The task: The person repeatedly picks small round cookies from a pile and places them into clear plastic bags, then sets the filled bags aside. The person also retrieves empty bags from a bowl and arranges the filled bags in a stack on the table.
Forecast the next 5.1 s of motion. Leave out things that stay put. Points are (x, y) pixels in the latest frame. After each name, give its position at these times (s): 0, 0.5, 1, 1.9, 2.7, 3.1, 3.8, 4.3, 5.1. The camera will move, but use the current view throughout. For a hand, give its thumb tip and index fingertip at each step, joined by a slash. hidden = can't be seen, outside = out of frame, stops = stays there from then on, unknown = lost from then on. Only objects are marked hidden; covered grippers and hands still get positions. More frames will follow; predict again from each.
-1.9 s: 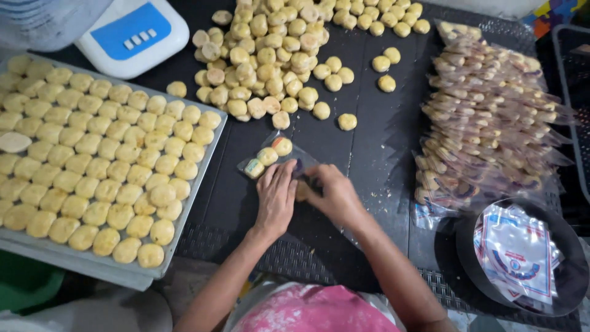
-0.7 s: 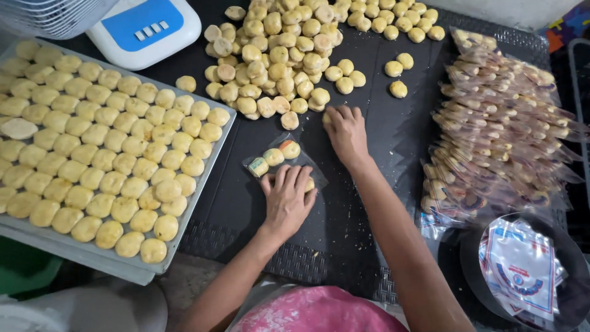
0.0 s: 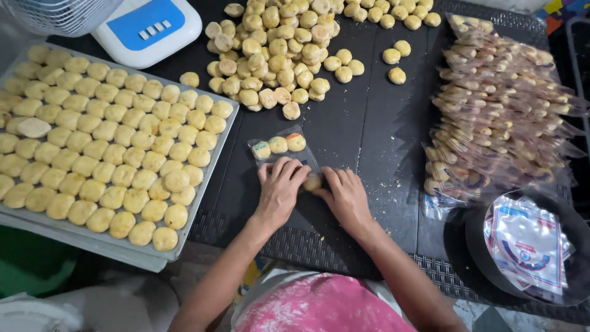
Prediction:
clear printed plastic bag: (284, 160) (274, 159) (283, 156) (282, 152) (282, 149) (284, 149) (393, 154) (401, 153) (397, 158)
clear printed plastic bag: hidden hidden hidden hidden hidden (527, 240) (527, 240) (531, 233) (490, 189)
round yellow cookie: hidden (266, 170) (265, 161) hidden hidden hidden (377, 148) (383, 154) (381, 155)
round yellow cookie: (287, 163) (273, 160) (280, 155) hidden hidden hidden (396, 154) (403, 157) (398, 157)
round yellow cookie: (312, 182) (292, 160) hidden hidden hidden hidden (411, 163) (421, 163) (415, 163)
left hand: (302, 176)/(308, 168) (265, 190)/(265, 165) (258, 178)/(255, 167) (291, 163)/(296, 144) (293, 160)/(303, 146) (296, 159)/(303, 148) (397, 172)/(408, 165) (427, 195)/(449, 186) (455, 226)/(454, 217)
right hand: (313, 190)/(321, 169) (296, 173)/(301, 173) (291, 178)/(287, 167) (303, 174)/(308, 150) (309, 164)/(307, 161) (311, 171)/(308, 171) (416, 189)/(419, 182) (507, 255)/(524, 250) (470, 208)/(471, 210)

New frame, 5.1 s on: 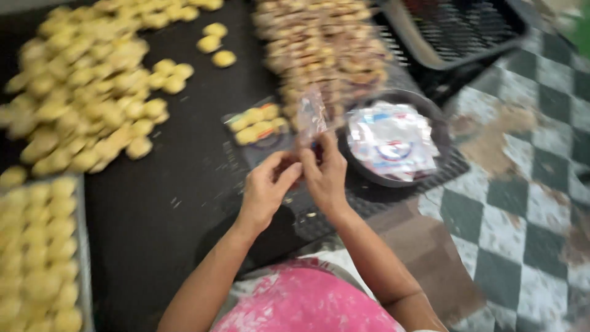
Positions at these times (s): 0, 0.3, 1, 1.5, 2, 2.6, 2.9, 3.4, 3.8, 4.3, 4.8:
clear printed plastic bag: (312, 118) (249, 157) (159, 172) (125, 215) (125, 218) (116, 226) (112, 231) (120, 218) (121, 216) stops
round yellow cookie: (138, 148) (138, 148) (138, 148) (138, 148) (148, 174) (136, 178) (137, 191) (153, 212) hidden hidden hidden
round yellow cookie: (126, 128) (126, 128) (126, 128) (126, 128) (147, 157) (156, 166) (156, 166) (156, 166) (152, 166) (199, 210) hidden
round yellow cookie: hidden hidden hidden hidden hidden hidden (162, 150) (162, 150) (162, 150) (162, 150) (176, 153)
left hand: (300, 166)/(299, 158) (257, 190)/(256, 182) (152, 200)/(146, 207) (135, 242)/(136, 219) (154, 241)/(131, 219) (149, 243)/(133, 221) (150, 243)/(135, 227) (153, 222)/(136, 207) (151, 227)/(142, 215) (149, 219)/(139, 206) (163, 213)/(149, 201)
right hand: (307, 143)/(312, 143) (258, 166)/(250, 165) (183, 177)/(183, 187) (132, 141)/(132, 126) (136, 137)/(127, 128) (140, 124)/(126, 100) (150, 194)/(143, 187) (163, 212)/(169, 202) (150, 181)/(134, 168) (191, 220)/(186, 206) (202, 157)/(192, 147)

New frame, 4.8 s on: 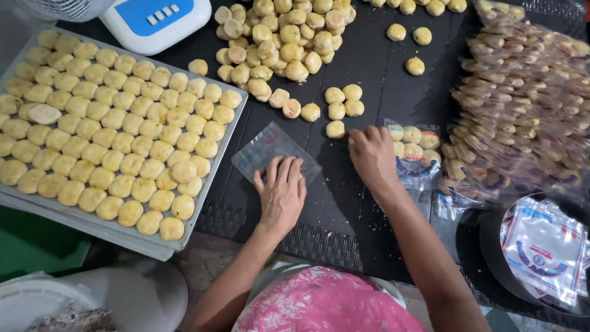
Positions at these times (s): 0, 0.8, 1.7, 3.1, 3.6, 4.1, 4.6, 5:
clear printed plastic bag: (276, 158) (267, 156) (277, 160) (268, 153) (264, 152) (267, 152) (278, 154) (282, 150)
round yellow cookie: hidden hidden hidden hidden hidden (244, 139) (252, 149) (258, 151)
round yellow cookie: (356, 137) (294, 162) (290, 160) hidden hidden (274, 133) (276, 133) (281, 129)
round yellow cookie: (336, 129) (336, 129) (336, 129) (336, 129) (336, 129) (336, 129) (333, 132) (303, 176)
left hand: (303, 177)/(301, 160) (291, 183)/(293, 165) (279, 184)/(280, 153) (264, 177)/(265, 171) (262, 183)/(262, 177) (257, 168)/(262, 150) (289, 174)/(293, 152) (300, 167)/(299, 149)
right hand: (352, 146)/(353, 134) (301, 172)/(303, 164) (301, 175)/(300, 170) (261, 152)/(266, 147) (257, 152)/(264, 149) (297, 160)/(289, 141) (327, 148)/(330, 128) (303, 186)/(306, 165)

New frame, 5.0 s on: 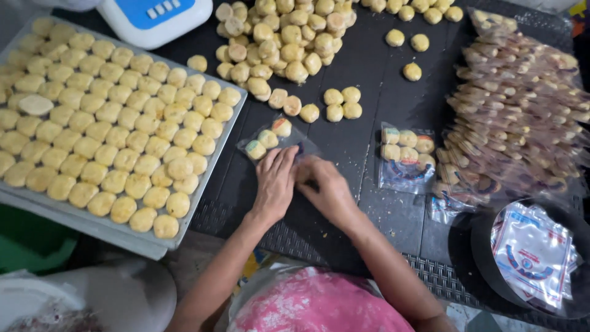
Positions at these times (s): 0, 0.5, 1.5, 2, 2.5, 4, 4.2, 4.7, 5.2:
clear printed plastic bag: (279, 149) (276, 153) (276, 151) (276, 155) (273, 151) (267, 143) (271, 145) (297, 159) (413, 134)
round yellow cookie: (255, 149) (253, 147) (251, 149) (251, 147) (249, 147) (245, 133) (251, 131) (280, 154) hidden
round yellow cookie: (267, 139) (266, 139) (265, 140) (265, 139) (263, 138) (260, 127) (267, 127) (298, 152) hidden
round yellow cookie: (281, 127) (282, 130) (280, 131) (282, 132) (278, 128) (278, 121) (286, 123) (317, 151) hidden
round yellow cookie: (301, 175) hidden hidden hidden hidden (251, 149) (254, 148) (284, 171) hidden
round yellow cookie: (352, 111) (352, 109) (295, 182) hidden hidden (269, 143) (272, 145) (301, 169) hidden
round yellow cookie: (335, 113) (335, 113) (335, 113) (342, 115) (307, 172) (287, 138) (291, 143) (320, 167) hidden
left hand: (297, 167)/(297, 149) (288, 173)/(295, 151) (288, 167)/(292, 152) (298, 177)/(299, 156) (296, 169)/(298, 157) (269, 166)/(272, 156) (266, 172)/(273, 159) (289, 187)/(295, 184) (343, 169)/(347, 160)
right hand: (300, 186)/(304, 165) (335, 118)/(340, 110) (325, 160)/(322, 152) (340, 123)/(341, 109) (304, 180)/(311, 163) (299, 157)/(291, 149) (300, 166)/(293, 154) (299, 189)/(301, 186) (435, 116)/(438, 127)

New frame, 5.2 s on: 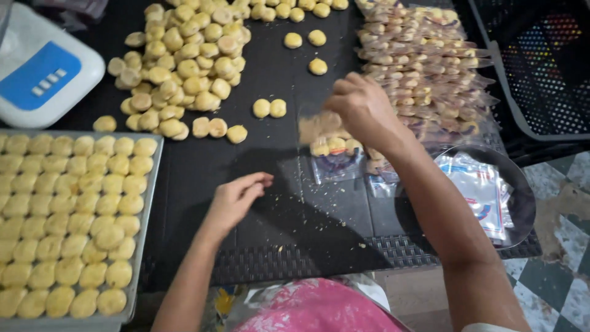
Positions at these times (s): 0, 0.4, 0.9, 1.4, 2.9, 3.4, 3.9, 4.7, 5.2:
clear printed plastic bag: (321, 127) (330, 140) (336, 155) stops
clear printed plastic bag: (470, 196) (470, 196) (471, 198) (462, 184) (230, 199) (235, 176) (250, 179) (215, 180) (214, 178)
round yellow cookie: (261, 108) (261, 108) (261, 108) (261, 108) (266, 120) (285, 178) (280, 196) hidden hidden
round yellow cookie: (277, 108) (277, 108) (277, 108) (277, 108) hidden hidden hidden (253, 199) hidden
round yellow cookie: (237, 134) (237, 134) (237, 134) (237, 134) (237, 134) (237, 134) (237, 134) (237, 134) (264, 156)
left hand: (263, 183)/(267, 172) (317, 141)/(319, 130) (464, 218)/(473, 202) (460, 211)/(457, 205) (234, 223)/(233, 214) (234, 186)/(239, 171) (271, 204)/(271, 179) (236, 204)/(236, 182) (240, 193)/(235, 178)
right hand: (327, 108)/(334, 116) (341, 134)/(342, 129) (386, 176)/(392, 170) (346, 201)/(351, 194) (257, 129)/(259, 111) (275, 193)/(275, 165) (275, 209)/(280, 186) (257, 189)/(248, 187) (254, 167)/(259, 153)

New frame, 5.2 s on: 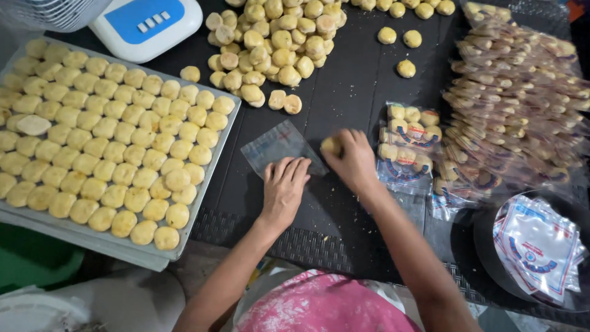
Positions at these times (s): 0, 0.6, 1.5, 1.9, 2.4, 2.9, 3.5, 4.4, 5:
clear printed plastic bag: (283, 155) (282, 156) (275, 158) (268, 158) (277, 167) (284, 172) (278, 169) (281, 168) (269, 162)
round yellow cookie: hidden hidden (253, 145) (242, 149) (252, 166) (257, 173) (255, 170) (257, 169) (248, 156)
round yellow cookie: hidden hidden (271, 140) (261, 145) (268, 156) (270, 158) (270, 157) (272, 157) (265, 149)
round yellow cookie: (330, 147) (310, 170) (288, 134) (285, 139) (282, 145) (283, 147) (283, 147) (286, 149) (282, 142)
round yellow cookie: hidden hidden hidden hidden (324, 119) (331, 126) (331, 126) (316, 188) (290, 168)
round yellow cookie: hidden hidden hidden hidden (321, 137) (346, 161) hidden hidden (258, 178)
round yellow cookie: hidden hidden hidden hidden hidden (356, 173) (300, 185) (284, 178) (274, 173)
left hand: (310, 177)/(309, 161) (305, 185)/(308, 168) (258, 177)/(262, 154) (262, 183)/(269, 158) (283, 199)/(296, 176) (300, 188)/(303, 169) (299, 191)/(299, 169) (301, 190)/(306, 171) (273, 187)/(279, 174)
right hand: (324, 155)/(334, 143) (309, 182)/(315, 160) (305, 176)/(296, 142) (251, 116)/(237, 93) (322, 147)/(317, 128) (363, 167)/(360, 163) (321, 204)/(307, 195) (312, 202)/(327, 187) (296, 179)/(299, 180)

